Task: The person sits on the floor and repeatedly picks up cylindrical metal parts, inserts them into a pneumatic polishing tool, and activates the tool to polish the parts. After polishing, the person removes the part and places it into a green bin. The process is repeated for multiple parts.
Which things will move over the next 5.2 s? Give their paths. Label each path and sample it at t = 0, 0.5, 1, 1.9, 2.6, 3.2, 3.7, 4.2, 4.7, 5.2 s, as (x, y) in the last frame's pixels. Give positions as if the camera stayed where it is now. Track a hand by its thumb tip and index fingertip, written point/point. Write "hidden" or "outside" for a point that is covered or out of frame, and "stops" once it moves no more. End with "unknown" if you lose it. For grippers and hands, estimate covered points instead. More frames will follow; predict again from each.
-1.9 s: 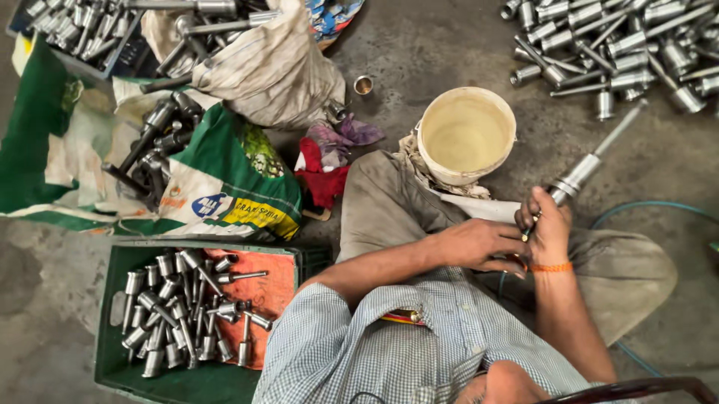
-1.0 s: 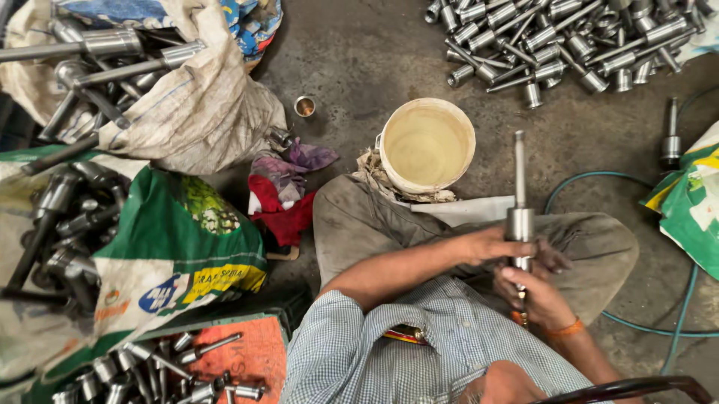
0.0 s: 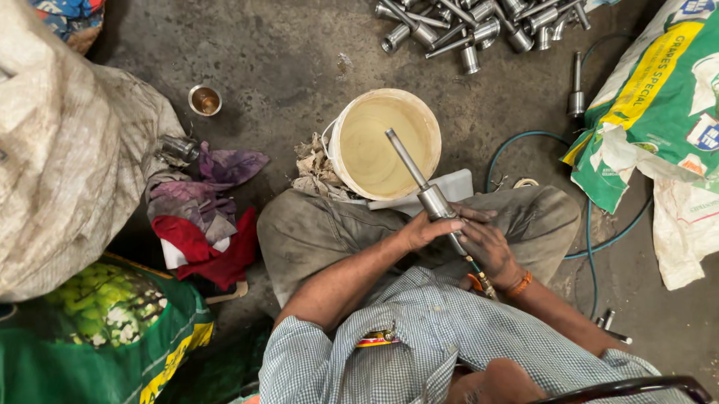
pneumatic tool with orange valve and teal hose: (452, 232) (449, 225) (447, 224) (465, 198) (463, 175) (442, 163) (435, 160) (452, 194) (440, 199) (488, 257)
steel part with cylindrical head and long stem: (421, 180) (411, 177) (408, 176) (411, 162) (404, 152) (388, 150) (387, 149) (409, 152) (408, 145) (478, 197)
left hand: (458, 227)/(481, 219) (447, 211)/(463, 214) (443, 206)/(469, 212) (438, 188)/(467, 185) (438, 181)/(450, 185) (425, 172)/(453, 172) (426, 173)/(450, 170) (408, 155)/(438, 160) (413, 148)/(431, 160) (507, 253)/(514, 229)
right hand: (465, 260)/(463, 239) (459, 277)/(455, 229) (458, 277)/(453, 225) (513, 229)/(476, 194) (524, 181)/(461, 180) (497, 157)/(448, 164) (487, 156)/(445, 168) (492, 236)/(477, 196) (475, 244)/(492, 233) (479, 252)/(444, 257)

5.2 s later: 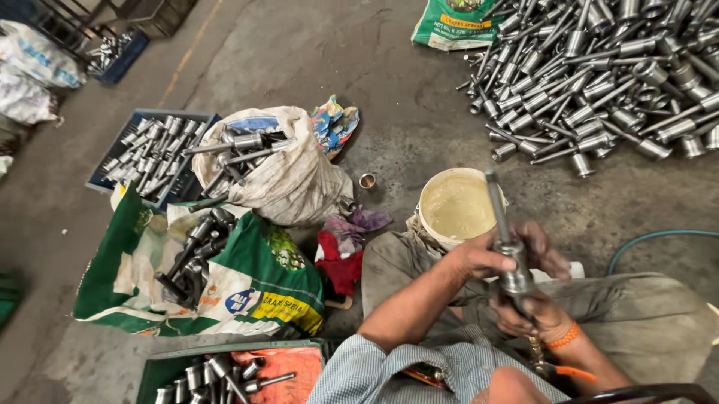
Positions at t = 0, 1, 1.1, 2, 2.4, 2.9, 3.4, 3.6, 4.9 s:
pneumatic tool with orange valve and teal hose: (521, 294) (521, 279) (512, 282) (515, 280) (516, 283) (564, 276) (607, 263) (607, 261) (490, 310)
steel part with cylindrical head and long stem: (503, 230) (507, 223) (494, 231) (573, 72) hidden hidden hidden hidden hidden
left hand: (508, 263)/(530, 255) (488, 237)/(482, 204) (488, 224)/(490, 200) (583, 63)/(583, 37) (538, 201)/(550, 181) (301, 312)/(296, 303) outside outside (389, 278)/(405, 270)
right hand: (527, 302)/(494, 304) (500, 287)/(507, 266) (493, 293)/(499, 264) (503, 298)/(511, 284) (505, 300)/(516, 282) (543, 293)/(555, 290) (596, 262)/(602, 280) (593, 262)/(604, 283) (479, 330)/(486, 299)

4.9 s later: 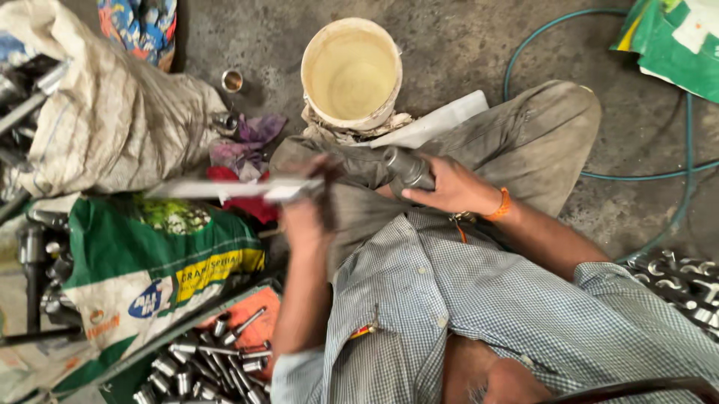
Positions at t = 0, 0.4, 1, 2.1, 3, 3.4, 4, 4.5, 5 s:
pneumatic tool with orange valve and teal hose: (411, 171) (424, 165) (429, 153) (471, 152) (474, 173) (516, 116) (516, 101) (460, 158) (422, 131)
steel part with cylindrical head and long stem: (256, 190) (367, 126) (388, 102) (443, 91) (447, 112) (521, 52) (531, 31) (434, 106) (390, 90)
left hand: (302, 185)/(316, 167) (416, 148)/(416, 139) (337, 112)/(373, 62) (469, 79)/(438, 68) (486, 126)/(455, 71) (482, 179)/(471, 122) (489, 162)/(478, 150) (442, 145)/(462, 148) (411, 113)/(436, 107)
right hand: (407, 194)/(404, 161) (422, 181)/(427, 155) (418, 176)/(419, 160) (455, 166)/(457, 149) (465, 197)/(464, 184) (497, 135)/(497, 130) (493, 114)/(498, 117) (470, 177)/(466, 176) (442, 176)/(438, 134)

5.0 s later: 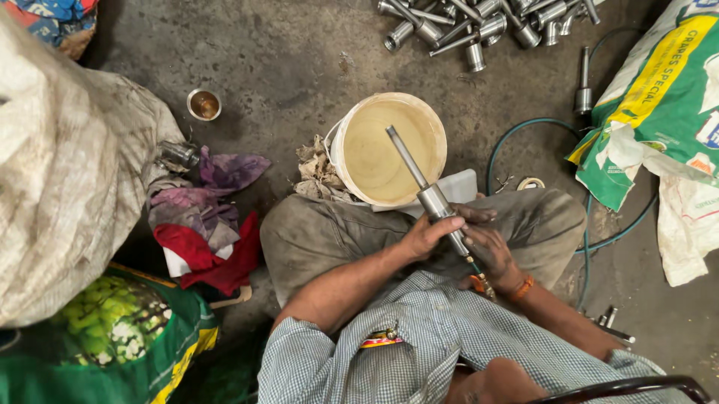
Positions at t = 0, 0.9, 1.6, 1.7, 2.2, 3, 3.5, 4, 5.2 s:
pneumatic tool with orange valve and teal hose: (454, 233) (451, 224) (468, 199) (470, 195) (465, 179) (446, 167) (437, 163) (458, 174) (521, 284)
steel part with cylindrical head and long stem: (420, 180) (410, 179) (412, 163) (412, 161) (406, 153) (390, 149) (389, 146) (402, 147) (502, 232)
left hand: (457, 223)/(479, 219) (449, 210)/(473, 211) (443, 191)/(472, 186) (444, 191)/(470, 182) (445, 188)/(466, 172) (438, 182)/(456, 171) (436, 181)/(450, 166) (429, 177)/(466, 170) (554, 292)/(552, 248)
right hand: (460, 274)/(467, 238) (460, 266)/(456, 228) (520, 227)/(482, 195) (523, 214)/(479, 189) (529, 188)/(468, 179) (500, 170)/(456, 160) (487, 167)/(452, 158) (521, 192)/(469, 174) (512, 294)/(476, 294)

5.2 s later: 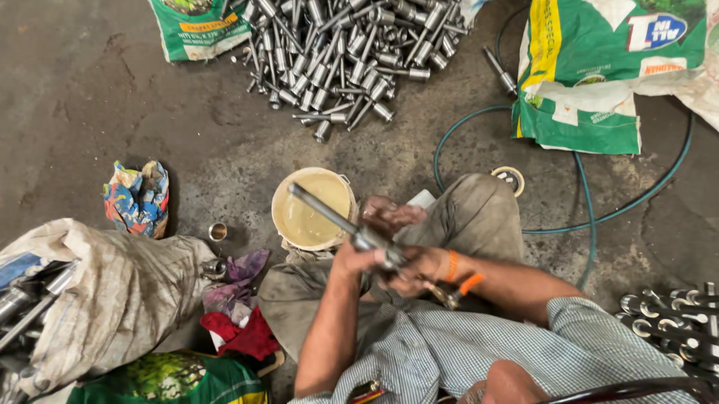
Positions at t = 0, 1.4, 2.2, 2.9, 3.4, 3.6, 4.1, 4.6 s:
pneumatic tool with orange valve and teal hose: (395, 260) (395, 227) (390, 222) (384, 224) (386, 224) (393, 218) (415, 191) (433, 204)
steel part with cylindrical head and long stem: (346, 226) (361, 195) (362, 166) (334, 99) hidden hidden hidden hidden
left hand: (378, 253)/(388, 220) (375, 201)/(354, 185) (368, 158)/(358, 157) (345, 82)/(340, 83) (335, 163)/(322, 125) (274, 282)/(260, 267) outside outside
right hand: (411, 274)/(392, 287) (385, 242)/(388, 227) (384, 242)/(384, 222) (384, 243)/(386, 218) (386, 244)/(387, 225) (388, 239)/(389, 223) (405, 211)/(410, 206) (414, 195)/(424, 201)

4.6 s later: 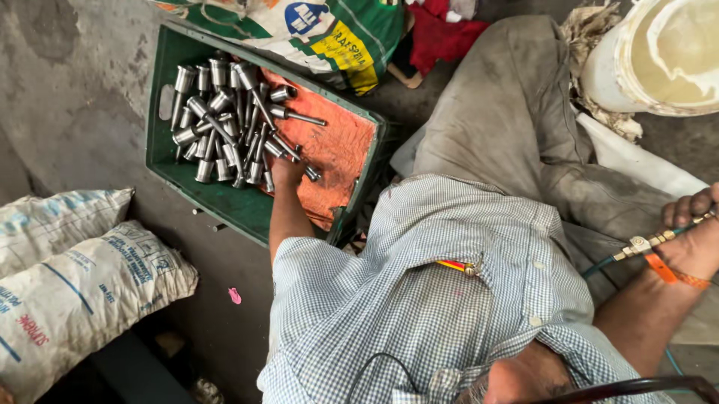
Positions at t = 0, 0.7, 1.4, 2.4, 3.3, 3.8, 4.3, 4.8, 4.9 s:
pneumatic tool with orange valve and teal hose: (710, 213) (715, 171) (621, 173) (577, 196) (572, 199) (625, 192) (637, 195) (709, 222) outside
steel part with cylindrical head and long stem: (303, 167) (183, 127) (638, 100) (607, 138) (583, 137) (681, 110) (707, 120) outside outside
left hand: (313, 152)/(298, 161) (182, 102)/(176, 111) (636, 137)/(637, 101) (598, 100)/(638, 77) (586, 79)/(587, 72) outside outside (620, 281)/(675, 268) (621, 294)/(655, 286)
right hand: outside/(712, 199) (668, 173)/(671, 182) (598, 179)/(631, 169) (558, 207)/(575, 179) (548, 210)/(558, 183) (592, 197)/(617, 182) (608, 194)/(623, 187) (682, 214)/(686, 206) (704, 219)/(710, 212)

